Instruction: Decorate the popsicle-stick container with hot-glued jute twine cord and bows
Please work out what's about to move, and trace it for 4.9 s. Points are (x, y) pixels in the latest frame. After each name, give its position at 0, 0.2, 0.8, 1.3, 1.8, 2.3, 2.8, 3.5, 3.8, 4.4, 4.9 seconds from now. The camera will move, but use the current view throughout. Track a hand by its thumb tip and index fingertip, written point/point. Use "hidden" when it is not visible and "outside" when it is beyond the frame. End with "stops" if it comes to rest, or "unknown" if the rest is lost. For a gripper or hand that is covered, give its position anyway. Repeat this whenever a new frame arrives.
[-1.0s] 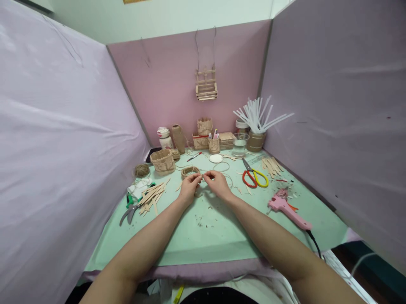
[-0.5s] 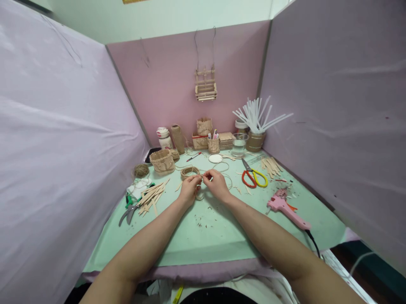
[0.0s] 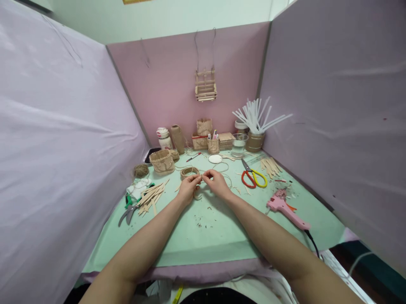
left hand: (203, 176)/(202, 177) (205, 178)/(204, 181) (207, 182)/(207, 185) (208, 181)/(206, 182) (205, 176)/(205, 181) (205, 178)/(206, 180) (207, 180)/(208, 184) (201, 177)/(203, 178) (201, 178)/(204, 179) (204, 178)/(207, 180) (201, 179)/(203, 183)

